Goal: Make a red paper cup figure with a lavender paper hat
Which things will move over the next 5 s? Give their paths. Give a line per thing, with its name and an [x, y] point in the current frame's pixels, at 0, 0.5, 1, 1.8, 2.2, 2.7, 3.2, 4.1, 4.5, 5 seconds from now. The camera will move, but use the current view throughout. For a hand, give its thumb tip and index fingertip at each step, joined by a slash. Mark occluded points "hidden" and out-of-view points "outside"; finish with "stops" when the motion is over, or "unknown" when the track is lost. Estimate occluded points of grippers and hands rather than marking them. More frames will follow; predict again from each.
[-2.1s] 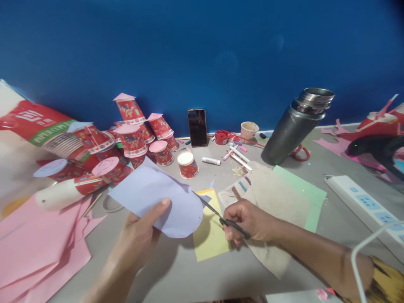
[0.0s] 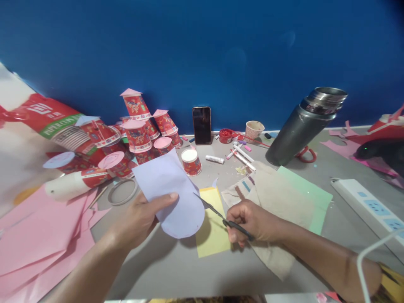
black-handled scissors: [226, 221] [226, 222] [226, 223] [227, 224] [226, 224] [227, 205] [227, 202] [228, 204] stops
lavender paper circle: [172, 199] [174, 200] [178, 201] [179, 203] [183, 203] [198, 174] [198, 176] [199, 179] [198, 182] [198, 184]
left hand: [181, 193]/[181, 188] [183, 194]/[186, 182] [184, 193]/[191, 188] [187, 198]/[193, 193] [189, 197]/[193, 196] [196, 181]/[199, 183] [199, 179]/[199, 187] [199, 181]/[198, 186] [200, 183]/[199, 190] [201, 184]/[200, 191]
right hand: [222, 243]/[232, 238] [224, 243]/[233, 240] [224, 247]/[234, 241] [225, 246]/[233, 242] [225, 247]/[233, 242] [225, 225]/[232, 220] [225, 218]/[233, 217] [224, 220]/[235, 220] stops

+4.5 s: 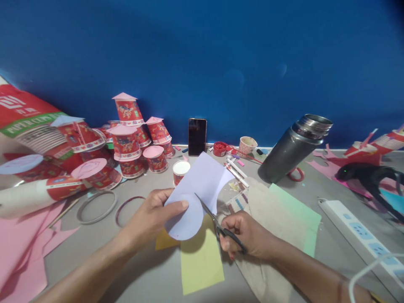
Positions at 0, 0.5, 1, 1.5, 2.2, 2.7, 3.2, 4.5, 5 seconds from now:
black-handled scissors: [220, 228] [220, 229] [219, 231] [220, 231] [220, 232] [220, 234] stops
lavender paper circle: [191, 200] [191, 203] [190, 211] [188, 214] [186, 215] [184, 218] [185, 225] [182, 226] [182, 228]
left hand: [194, 203]/[190, 210] [194, 204]/[192, 210] [195, 209]/[192, 218] [194, 203]/[192, 218] [192, 198]/[186, 215] [190, 199]/[182, 219] [195, 203]/[184, 226] [193, 207]/[187, 216] [193, 211]/[187, 218]
right hand: [216, 250]/[227, 246] [216, 250]/[228, 247] [217, 254]/[226, 249] [216, 253]/[227, 249] [217, 254]/[227, 252] [217, 257]/[226, 254] [216, 262]/[226, 255] stops

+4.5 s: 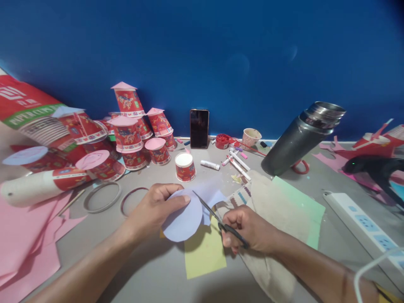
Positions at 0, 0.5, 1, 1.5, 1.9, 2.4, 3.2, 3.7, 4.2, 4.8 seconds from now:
lavender paper circle: [184, 215] [184, 217] [183, 213] [182, 218] [182, 216] [183, 215] [183, 221] [181, 221] [180, 224] [179, 229]
left hand: [196, 197]/[189, 206] [195, 201]/[190, 208] [195, 195]/[188, 205] [196, 200]/[189, 210] [196, 199]/[188, 207] [193, 195]/[188, 208] [195, 198]/[192, 213] [196, 201]/[193, 214] [196, 205]/[192, 217] [198, 211]/[191, 227]
right hand: [218, 248]/[228, 242] [218, 249]/[228, 243] [218, 248]/[228, 242] [216, 248]/[229, 243] [217, 251]/[228, 243] [216, 249]/[231, 243] [216, 253]/[227, 245] [218, 251]/[229, 244] [217, 253]/[227, 247] [215, 258]/[228, 251]

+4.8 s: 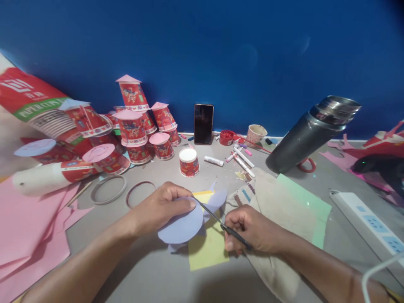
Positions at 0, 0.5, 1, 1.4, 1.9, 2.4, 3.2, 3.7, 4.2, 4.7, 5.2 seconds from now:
black-handled scissors: [224, 226] [225, 219] [230, 211] [247, 200] [247, 194] [238, 198] [227, 215] [224, 219] stops
lavender paper circle: [183, 222] [183, 223] [199, 235] [199, 223] [192, 204] [202, 230] [196, 216] [191, 216] [192, 217] [191, 216] [191, 219]
left hand: [202, 205]/[195, 220] [202, 206]/[196, 218] [210, 216]/[209, 225] [209, 207]/[206, 214] [195, 191]/[194, 197] [216, 213]/[208, 193] [209, 197]/[200, 204] [205, 194]/[195, 203] [206, 196]/[195, 203] [204, 194]/[196, 201] [208, 200]/[199, 200]
right hand: [218, 251]/[231, 245] [224, 239]/[232, 237] [235, 230]/[234, 230] [270, 209]/[240, 227] [261, 195]/[241, 213] [233, 223]/[225, 206] [230, 237]/[229, 231] [229, 242]/[230, 236] [223, 245]/[229, 237] stops

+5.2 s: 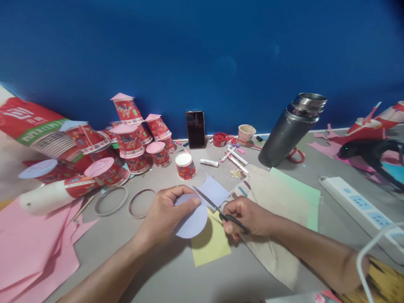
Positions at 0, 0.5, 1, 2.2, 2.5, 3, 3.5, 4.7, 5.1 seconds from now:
black-handled scissors: [222, 215] [223, 221] [224, 223] [223, 224] [223, 208] [237, 185] [233, 190] [225, 202] [222, 204]
lavender paper circle: [191, 217] [191, 227] [188, 231] [188, 233] [194, 227] [216, 196] [215, 210] [207, 215] [192, 209]
left hand: [204, 198]/[197, 200] [207, 212]/[197, 183] [205, 216]/[200, 185] [204, 217]/[201, 188] [208, 213]/[198, 183] [215, 205]/[213, 203] [211, 204]/[205, 213] [213, 201]/[208, 208] [200, 194]/[195, 199]
right hand: [222, 235]/[229, 230] [223, 242]/[230, 236] [224, 246]/[232, 239] [222, 246]/[232, 239] [221, 231]/[224, 222] [221, 203]/[226, 195] [221, 213]/[223, 200] [215, 228]/[220, 216] [227, 219]/[224, 223]

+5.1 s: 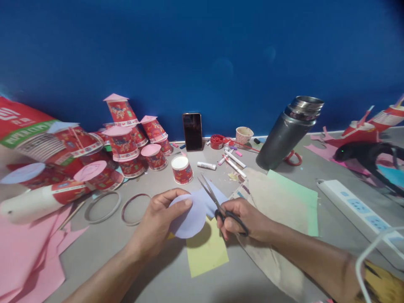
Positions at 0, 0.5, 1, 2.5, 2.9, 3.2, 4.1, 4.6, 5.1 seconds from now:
black-handled scissors: [220, 210] [218, 222] [217, 223] [218, 229] [218, 230] [218, 230] [218, 226] [221, 210] [219, 224]
lavender paper circle: [188, 216] [186, 222] [185, 224] [184, 237] [183, 237] [183, 237] [183, 233] [187, 210] [184, 230]
left hand: [196, 200]/[191, 205] [197, 202]/[191, 208] [198, 206]/[192, 212] [200, 219]/[198, 218] [200, 220]/[195, 223] [200, 221]/[195, 221] [200, 216]/[192, 219] [188, 193]/[177, 201] [193, 212]/[180, 215]
right hand: [225, 227]/[222, 230] [221, 241]/[225, 238] [219, 245]/[224, 239] [217, 252]/[227, 245] [217, 255]/[225, 247] [215, 254]/[224, 248] [215, 247]/[225, 242] [226, 225]/[224, 231] [224, 248]/[228, 242]

